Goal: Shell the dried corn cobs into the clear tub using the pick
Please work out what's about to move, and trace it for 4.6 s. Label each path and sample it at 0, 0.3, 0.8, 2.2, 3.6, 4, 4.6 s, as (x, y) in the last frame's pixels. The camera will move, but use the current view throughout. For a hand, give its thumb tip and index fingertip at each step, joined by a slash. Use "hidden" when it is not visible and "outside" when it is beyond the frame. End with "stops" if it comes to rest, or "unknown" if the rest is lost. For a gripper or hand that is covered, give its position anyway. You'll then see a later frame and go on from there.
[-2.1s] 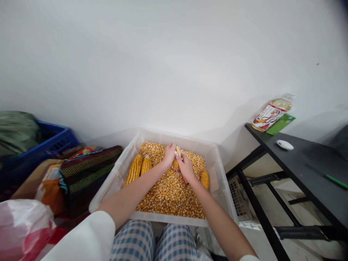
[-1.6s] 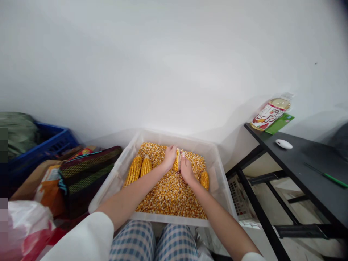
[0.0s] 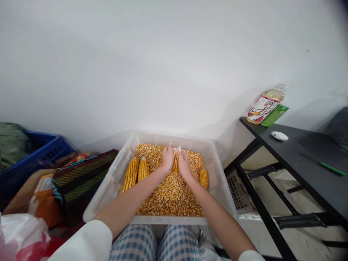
partly shelled corn cob: (176, 159) (174, 159) (173, 159) (166, 154) (167, 154) (168, 152) (175, 154)
right hand: (180, 151)/(174, 151) (178, 152)/(173, 150) (177, 152)/(173, 151) (172, 156)/(170, 150) (172, 154)/(167, 156) (177, 150)/(167, 153) (179, 150)/(175, 148)

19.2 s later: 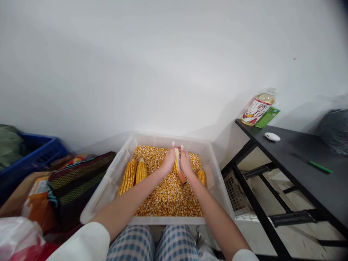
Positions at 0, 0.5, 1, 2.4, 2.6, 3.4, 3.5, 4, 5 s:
left hand: (175, 144)/(182, 148) (169, 143)/(177, 148) (170, 144)/(178, 148) (182, 150)/(185, 150) unknown
right hand: (183, 148)/(175, 151) (175, 152)/(173, 154) (178, 151)/(177, 151) (183, 147)/(181, 146) (182, 148)/(182, 144) (180, 148)/(183, 141) (181, 148)/(183, 142) (181, 149)/(180, 144) unknown

